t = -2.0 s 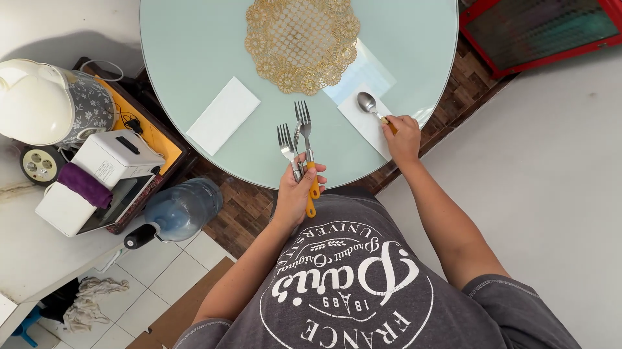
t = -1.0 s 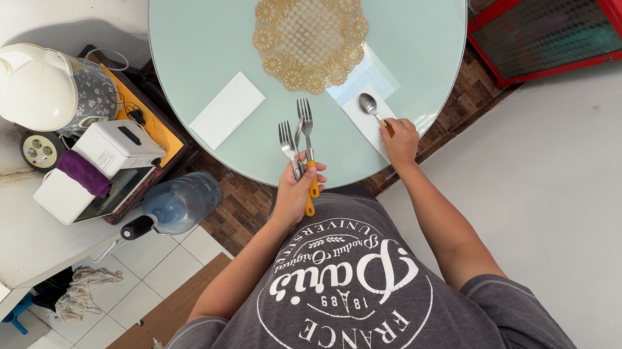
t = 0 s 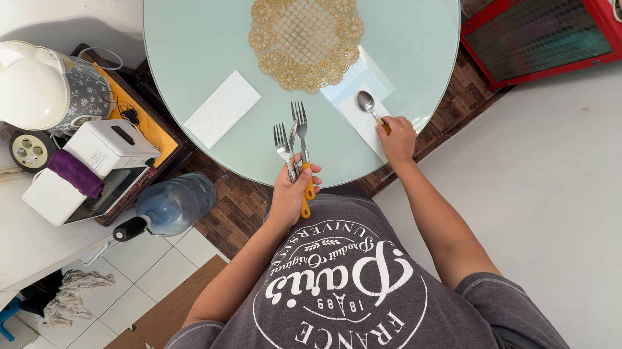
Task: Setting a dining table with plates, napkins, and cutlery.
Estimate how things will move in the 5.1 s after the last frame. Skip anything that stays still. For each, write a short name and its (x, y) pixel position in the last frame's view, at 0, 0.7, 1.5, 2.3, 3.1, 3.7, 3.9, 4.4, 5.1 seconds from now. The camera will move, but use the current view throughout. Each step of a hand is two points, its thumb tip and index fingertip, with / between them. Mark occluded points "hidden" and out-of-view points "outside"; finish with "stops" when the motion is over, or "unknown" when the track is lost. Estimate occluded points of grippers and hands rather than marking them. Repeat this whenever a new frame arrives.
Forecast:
yellow-handled fork: (304, 150) (308, 147) (307, 147) (346, 132) (370, 121) (367, 126) stops
yellow-handled fork: (292, 170) (295, 167) (294, 167) (329, 149) (301, 163) (298, 165) (296, 165) (295, 163) (299, 155)
yellow-handled spoon: (293, 153) (296, 150) (296, 151) (331, 144) (301, 158) (298, 159) (298, 159) (296, 157) (305, 154)
left hand: (308, 169)/(308, 155) (312, 166)/(312, 152) (310, 166)/(311, 152) (346, 149)/(343, 137) (315, 161)/(315, 147) (311, 162)/(312, 149) (310, 162)/(311, 150) (309, 162)/(310, 148) (309, 154)/(322, 143)
right hand: (377, 127)/(383, 120) (377, 135)/(385, 121) (376, 138)/(379, 125) (350, 164)/(350, 138) (386, 146)/(377, 129) (379, 146)/(378, 133) (378, 147)/(379, 134) (378, 148)/(380, 134) (314, 168)/(311, 161)

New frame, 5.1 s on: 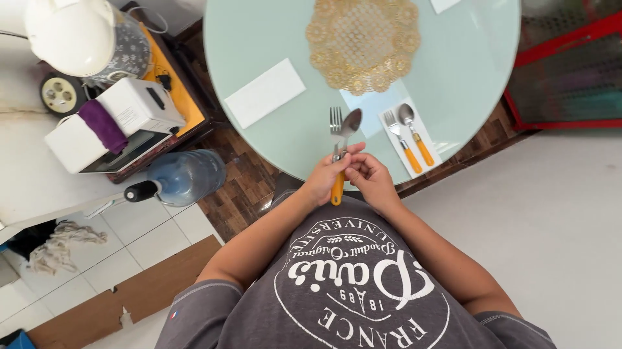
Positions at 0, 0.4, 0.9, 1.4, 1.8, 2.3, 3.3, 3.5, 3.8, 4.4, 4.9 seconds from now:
yellow-handled fork: (336, 153) (288, 132) (244, 95) (261, 91) (266, 91) (264, 90) (264, 93) (264, 93) (263, 92) (260, 93) (256, 91)
yellow-handled spoon: (342, 153) (303, 131) (293, 121) (288, 118) (278, 114) (272, 103) (269, 102) stops
left hand: (347, 154)/(360, 146) (287, 126)/(301, 121) (241, 93)/(242, 93) (254, 89)/(256, 85) (258, 91)/(259, 86) (258, 90)/(256, 85) (255, 96)/(256, 84) (254, 96)/(256, 83) (253, 95)/(256, 83) (251, 96)/(254, 83) (249, 110)/(252, 100)
right hand: (349, 169)/(346, 161) (293, 146)/(292, 132) (276, 127)/(284, 119) (270, 120)/(277, 115) (260, 114)/(266, 111) (254, 105)/(262, 101) (254, 106)/(266, 104) (253, 107)/(266, 104) (249, 106)/(257, 95) (249, 106)/(253, 95) (268, 143)/(272, 139)

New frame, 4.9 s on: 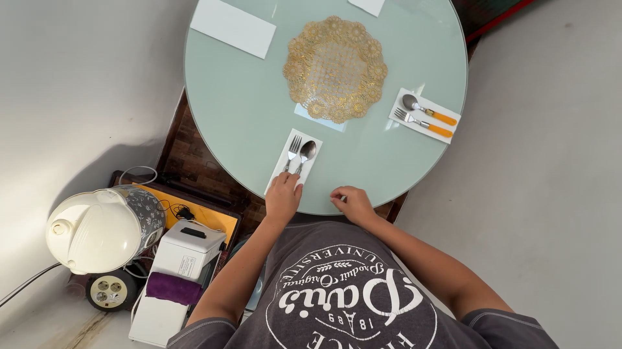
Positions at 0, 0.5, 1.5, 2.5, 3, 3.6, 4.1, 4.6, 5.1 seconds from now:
yellow-handled fork: (287, 168) (286, 170) (286, 170) (286, 170) (286, 170) (286, 170) (285, 168) (284, 167) (273, 165)
left hand: (300, 187)/(297, 178) (337, 206)/(336, 201) (434, 211)/(430, 206) (403, 182)/(399, 180) (407, 176)/(404, 173) (304, 186)/(301, 185) (287, 180)/(281, 176) (287, 181)/(282, 180) (275, 178)/(268, 173)
right hand: (333, 201)/(332, 195) (344, 211)/(343, 207) (443, 167)/(441, 163) (441, 124)/(441, 118) (439, 132)/(438, 127) (434, 143)/(433, 139) (413, 172)/(410, 167) (401, 173)/(399, 169) (334, 184)/(332, 180)

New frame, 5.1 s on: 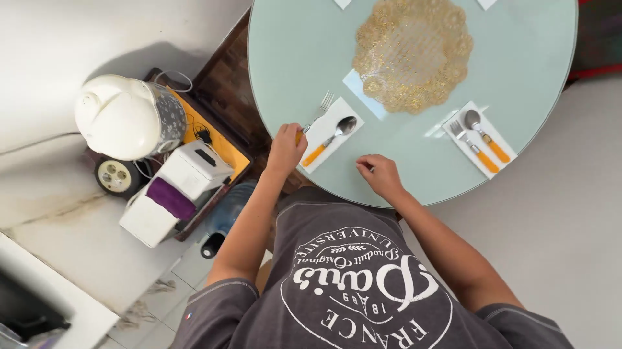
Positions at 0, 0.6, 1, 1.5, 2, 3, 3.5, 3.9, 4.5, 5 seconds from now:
yellow-handled fork: (307, 125) (295, 1) outside outside outside outside stops
yellow-handled spoon: (328, 142) (328, 142) (328, 142) (328, 142) (329, 136) (344, 79) outside outside outside outside
left hand: (303, 139)/(299, 130) outside outside outside outside (297, 129)/(306, 129) (291, 132)/(300, 130) (285, 102)/(291, 96) (283, 107)/(288, 103) (283, 108)/(288, 104)
right hand: (358, 168)/(358, 164) (355, 172)/(357, 168) (342, 169)/(345, 167) (342, 137)/(346, 135) (348, 117)/(354, 111) (377, 86)/(379, 84) outside outside stops

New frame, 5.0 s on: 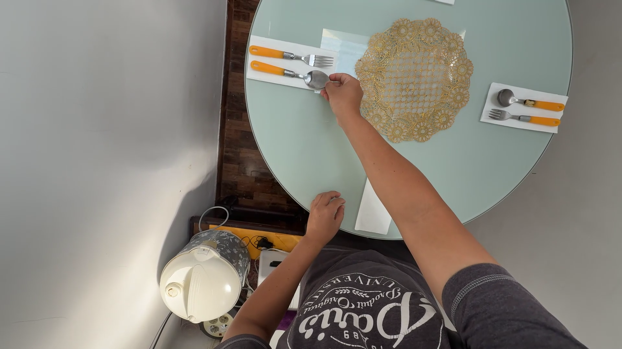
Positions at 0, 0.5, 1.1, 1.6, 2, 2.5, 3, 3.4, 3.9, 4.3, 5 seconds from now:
left hand: (341, 208)/(343, 202) (351, 208)/(353, 201) (384, 232)/(386, 221) (390, 230)/(390, 219) (469, 233)/(474, 228) (539, 178)/(543, 169) (543, 154)/(540, 144) (592, 124)/(583, 117) (615, 57)/(608, 49) outside outside
right hand: (329, 85)/(328, 79) (351, 122)/(351, 117) (449, 242)/(447, 233) (536, 270)/(533, 264) (536, 229)/(534, 222) (571, 171)/(567, 165) (590, 107)/(583, 104) outside/(617, 17) outside outside outside

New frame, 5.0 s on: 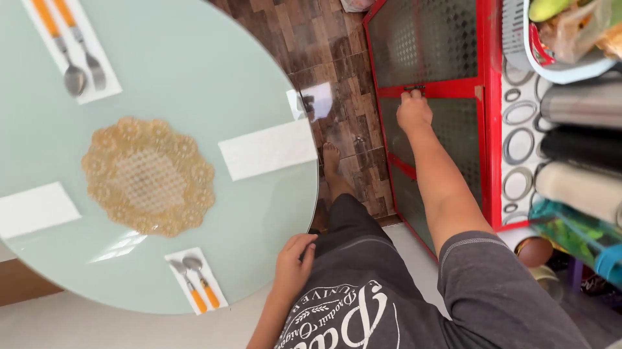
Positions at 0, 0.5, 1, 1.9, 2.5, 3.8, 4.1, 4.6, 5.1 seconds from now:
red-framed glass cabinet door: (423, 39) (425, 49) (376, 52) (329, 28) stops
red-framed glass cabinet door: (442, 141) (442, 141) (442, 141) (417, 170) (407, 178) (394, 186) (392, 187) (387, 184) (392, 181)
black deep plate: hidden hidden (461, 53) (461, 53) (461, 53) (462, 51) (463, 55) (459, 64) (412, 103)
left hand: (312, 245)/(314, 236) (338, 212)/(341, 205) (359, 153)/(363, 140) (380, 131)/(375, 111) (372, 194)/(369, 173) (365, 183)/(368, 176) (376, 169)/(379, 162) (378, 175)/(381, 168) (367, 191)/(369, 182)
right hand: (400, 110)/(403, 98) (411, 95)/(412, 93) (341, 97)/(339, 85) (401, 142)/(396, 127) (372, 182)/(370, 160) (457, 84)/(483, 55) (457, 93)/(483, 68) (453, 102)/(472, 77) (426, 130)/(450, 101)

